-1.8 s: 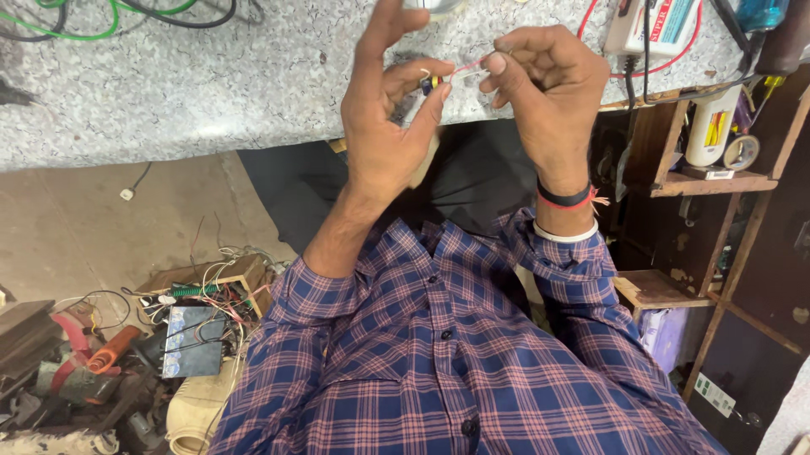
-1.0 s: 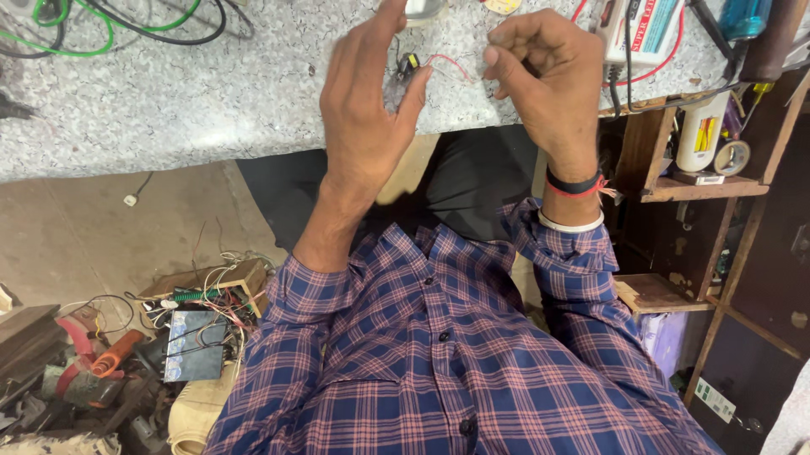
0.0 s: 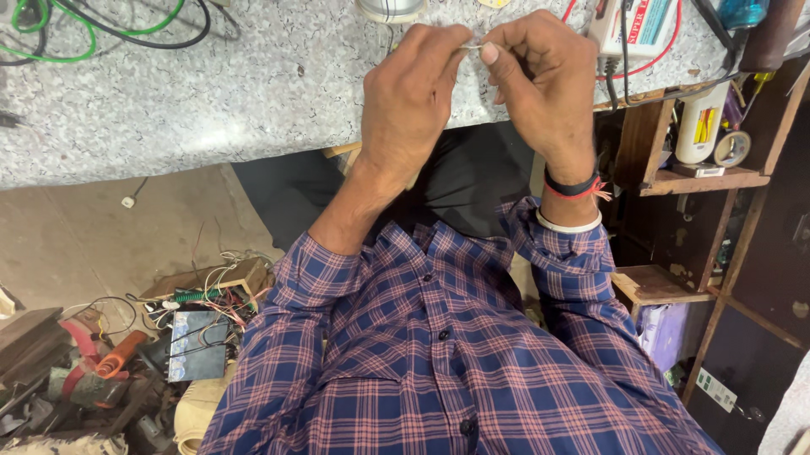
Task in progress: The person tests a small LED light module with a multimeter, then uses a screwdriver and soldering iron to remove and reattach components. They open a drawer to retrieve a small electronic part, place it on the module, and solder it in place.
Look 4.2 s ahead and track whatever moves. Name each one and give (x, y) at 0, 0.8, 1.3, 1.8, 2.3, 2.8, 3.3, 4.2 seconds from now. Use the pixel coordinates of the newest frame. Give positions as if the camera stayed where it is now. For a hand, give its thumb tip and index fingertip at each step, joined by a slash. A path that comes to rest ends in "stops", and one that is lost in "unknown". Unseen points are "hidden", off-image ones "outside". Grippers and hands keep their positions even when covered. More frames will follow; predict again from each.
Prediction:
round yellow LED module disc: (494, 1) (477, 42) (472, 53) stops
left hand: (462, 54)/(463, 38) (455, 62)/(467, 40) (459, 65)/(465, 47) (456, 64)/(463, 48) (454, 65)/(462, 49) (450, 64)/(460, 48) (444, 61)/(456, 46) (452, 62)/(459, 51)
right hand: (484, 46)/(489, 49) (476, 80)/(492, 23) (481, 82)/(493, 45) (480, 81)/(492, 46) (628, 122)/(647, 82) unknown

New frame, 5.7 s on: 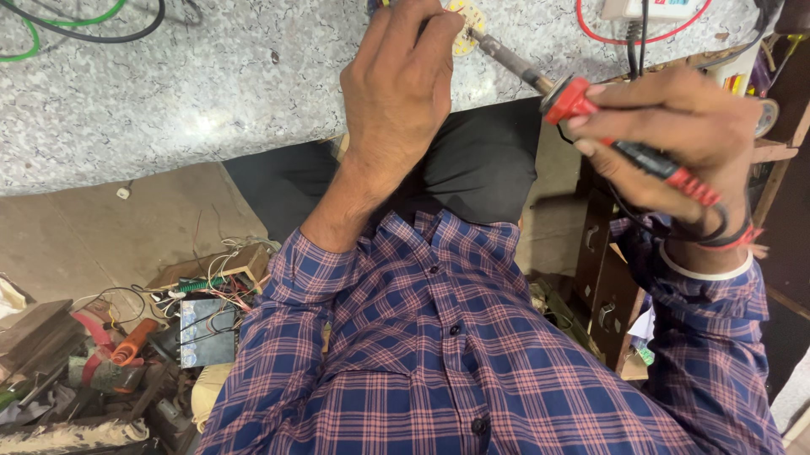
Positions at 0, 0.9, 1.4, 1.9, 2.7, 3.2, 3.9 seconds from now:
small black and yellow LED driver board with wires: (378, 4) outside outside outside outside outside (377, 3)
red and black soldering iron: (582, 106) (593, 98) hidden hidden (718, 61) (707, 71) (596, 97)
left hand: (446, 36)/(454, 21) (442, 38)/(451, 21) (428, 37)/(441, 19) (431, 38)/(441, 20) (427, 38)/(437, 19) (438, 33)/(448, 19) (442, 36)/(451, 21)
right hand: (580, 135)/(582, 118) (603, 131)/(614, 111) outside outside (783, 66)/(732, 56) (789, 76)/(725, 72) (596, 120)/(609, 91)

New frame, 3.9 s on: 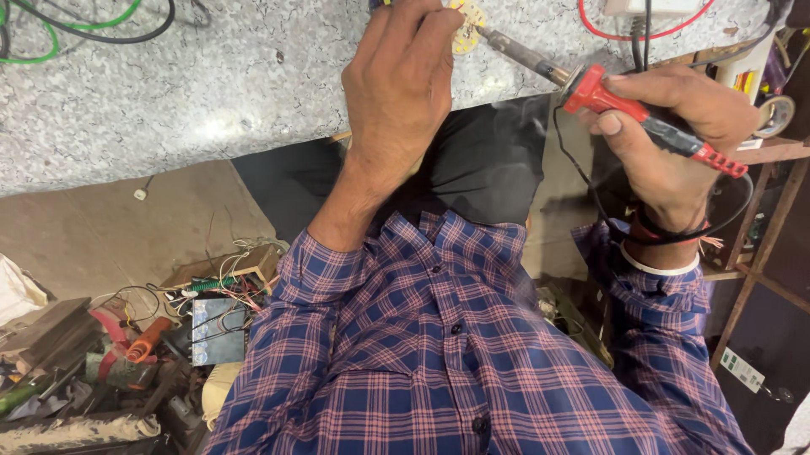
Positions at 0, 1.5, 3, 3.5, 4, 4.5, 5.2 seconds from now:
red and black soldering iron: (600, 95) (595, 88) (628, 80) (647, 83) (791, 91) outside outside
left hand: (445, 36)/(453, 21) (445, 41)/(457, 18) (445, 39)/(455, 18) (444, 38)/(453, 22) (438, 35)/(442, 14) (758, 67)/(809, 35) outside
right hand: (599, 118)/(614, 89) (605, 115)/(610, 85) (626, 113)/(639, 82) (663, 109)/(672, 87) outside/(804, 93) outside outside

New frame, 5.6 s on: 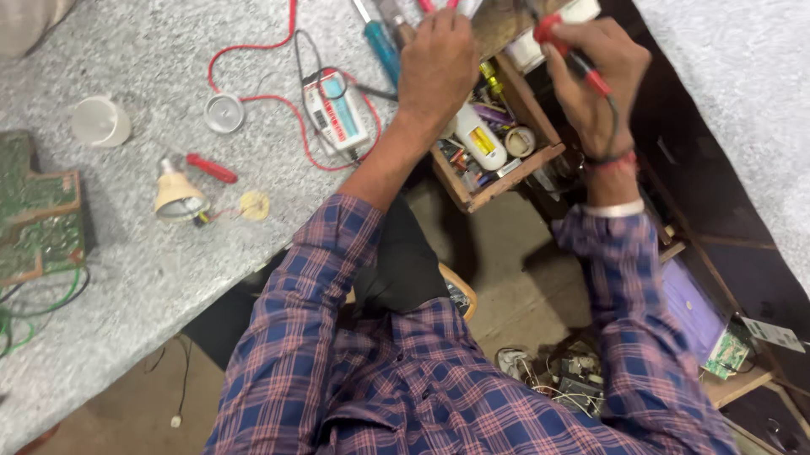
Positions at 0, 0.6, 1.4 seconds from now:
red and black soldering iron: (556, 37) (563, 34) (463, 145)
left hand: (479, 22)/(469, 14) (476, 16)/(469, 15) (260, 216)/(239, 206)
right hand: (559, 38)/(568, 23) (568, 40)/(574, 23) (486, 133)/(480, 149)

